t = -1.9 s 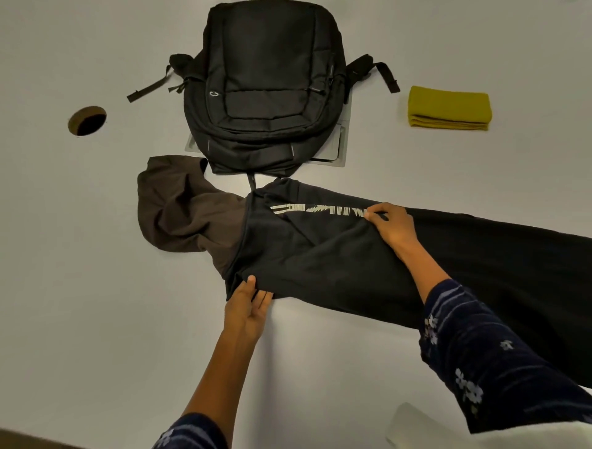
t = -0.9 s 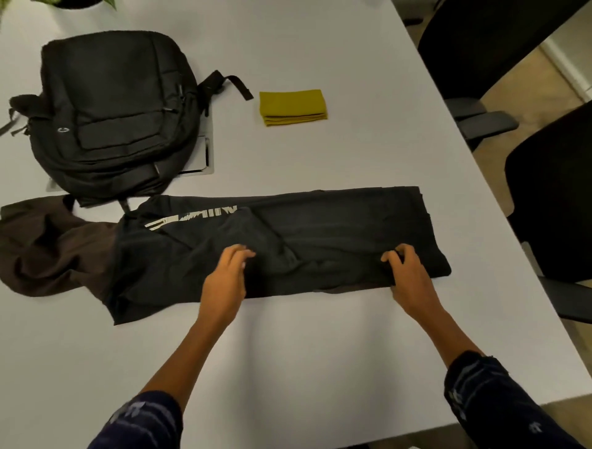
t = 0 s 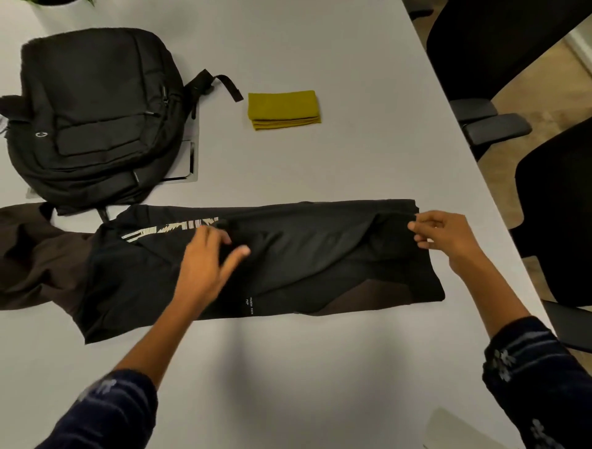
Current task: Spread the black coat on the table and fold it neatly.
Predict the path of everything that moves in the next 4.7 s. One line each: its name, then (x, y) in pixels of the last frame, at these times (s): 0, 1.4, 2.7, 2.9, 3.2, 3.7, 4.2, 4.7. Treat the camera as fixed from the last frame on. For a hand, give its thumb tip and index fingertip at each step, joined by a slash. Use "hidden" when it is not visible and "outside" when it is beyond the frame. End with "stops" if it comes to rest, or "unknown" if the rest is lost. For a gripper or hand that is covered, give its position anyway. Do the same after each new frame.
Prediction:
left hand: (245, 248)/(228, 243) (170, 295)/(167, 287) (133, 286)/(126, 275) (225, 276)/(224, 243) (242, 297)/(229, 232) (246, 290)/(225, 237) (230, 284)/(210, 260) (220, 242)/(232, 225)
right hand: (410, 224)/(412, 220) (423, 257)/(433, 248) (214, 232)/(218, 213) (231, 257)/(239, 230) (258, 267)/(276, 239) (357, 253)/(385, 230) (357, 249)/(384, 230) (397, 250)/(401, 238)

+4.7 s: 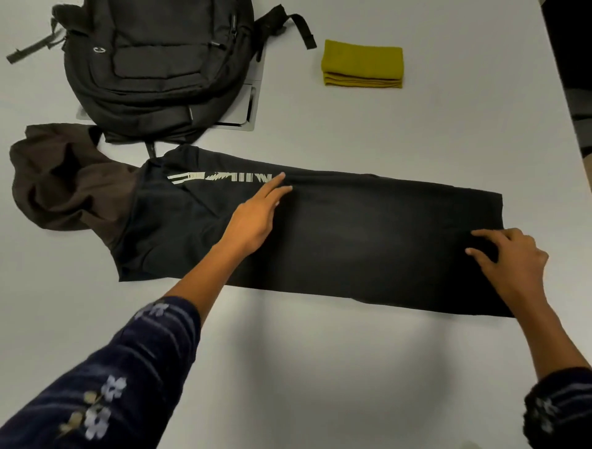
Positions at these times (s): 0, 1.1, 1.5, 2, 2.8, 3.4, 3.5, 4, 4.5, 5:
black coat with brown hood: (282, 231) (284, 229) (287, 228) (287, 228) (287, 228) (287, 228) (287, 228) (280, 235) (264, 232) (341, 241)
left hand: (274, 202)/(288, 186) (283, 175)/(284, 176) (311, 253)/(295, 219) (269, 265)/(244, 225) (184, 256)/(164, 218) (62, 213)/(36, 217) (52, 213)/(31, 225) (42, 179)/(8, 200) outside (304, 238)/(303, 201)
right hand: (471, 250)/(478, 238) (483, 214)/(484, 215) (418, 225)/(430, 203) (408, 248)/(437, 221) (217, 244)/(221, 194) (189, 246)/(197, 201) (168, 235)/(176, 188) (165, 277)/(151, 220) (122, 217)/(141, 210) (274, 161)/(274, 133)

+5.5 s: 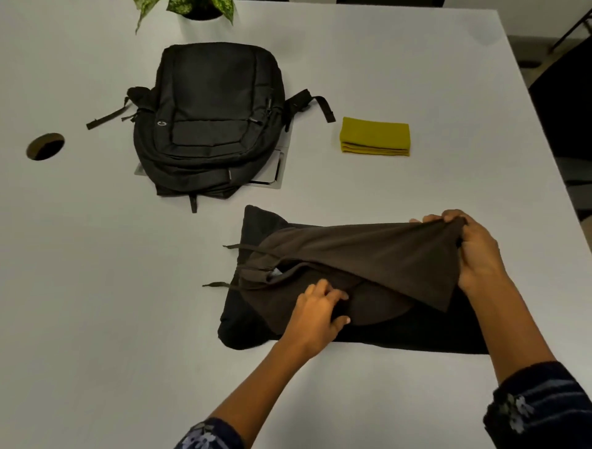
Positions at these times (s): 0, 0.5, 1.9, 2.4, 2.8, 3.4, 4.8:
black coat with brown hood: (365, 285) (374, 289) (382, 285) (384, 283) (387, 287) stops
left hand: (349, 316)/(347, 287) (339, 287)/(334, 270) (277, 321)/(278, 348) (305, 329)/(303, 325) (310, 336)/(306, 337) (297, 209)/(305, 197) (319, 228)/(316, 217)
right hand: (440, 220)/(445, 219) (423, 255)/(449, 247) (473, 263)/(494, 256) (468, 281)/(494, 271) (470, 288)/(504, 280) (322, 232)/(323, 220) (360, 229)/(361, 226)

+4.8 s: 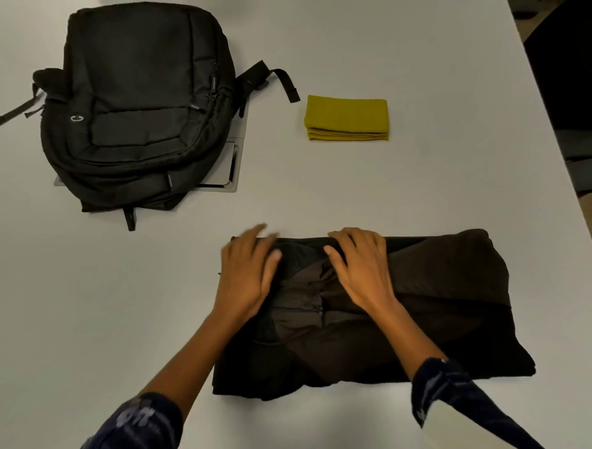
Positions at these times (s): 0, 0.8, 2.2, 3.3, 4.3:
black coat with brown hood: (370, 312) (360, 304) (369, 304) (369, 304) (308, 338)
left hand: (277, 251)/(276, 233) (313, 290)/(295, 245) (247, 306)/(236, 277) (225, 308)/(202, 296) (178, 344)/(187, 340)
right hand: (329, 245)/(333, 236) (482, 256)/(507, 266) (412, 317)/(443, 273) (396, 326)/(423, 278) (337, 354)/(367, 301)

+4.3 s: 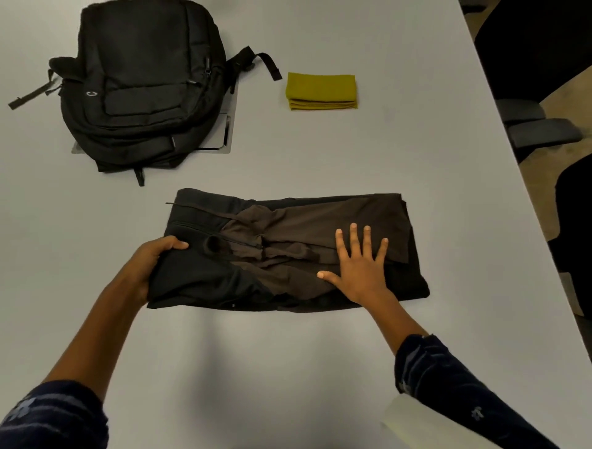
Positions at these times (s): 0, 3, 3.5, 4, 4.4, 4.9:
black coat with brown hood: (291, 252) (341, 222) (338, 235) (340, 240) (340, 240) (328, 246)
left hand: (188, 247)/(194, 251) (402, 207)/(384, 177) (401, 241)/(390, 207) (405, 265)/(372, 229) (408, 286)/(377, 234) (360, 258)/(357, 234)

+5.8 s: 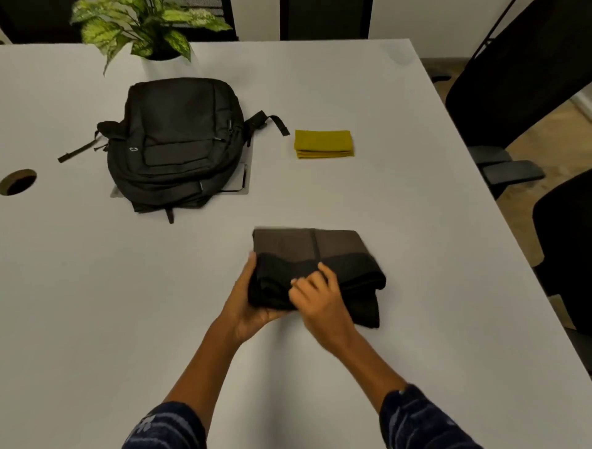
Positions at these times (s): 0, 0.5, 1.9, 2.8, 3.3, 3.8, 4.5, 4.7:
black coat with brown hood: (314, 273) (304, 304) (300, 319) (302, 312) stops
left hand: (257, 255)/(285, 266) (266, 323)/(249, 336) (324, 323)/(320, 275) (313, 310)/(302, 272) (310, 308)/(304, 274) (277, 333)/(256, 304) (292, 304)/(288, 279) (288, 266)/(283, 244)
right hand: (305, 292)/(297, 291) (304, 362)/(316, 306) (354, 273)/(351, 286) (323, 268)/(354, 262) (328, 316)/(360, 306) (327, 342)/(361, 329) (308, 302)/(325, 280) (307, 269)/(324, 248)

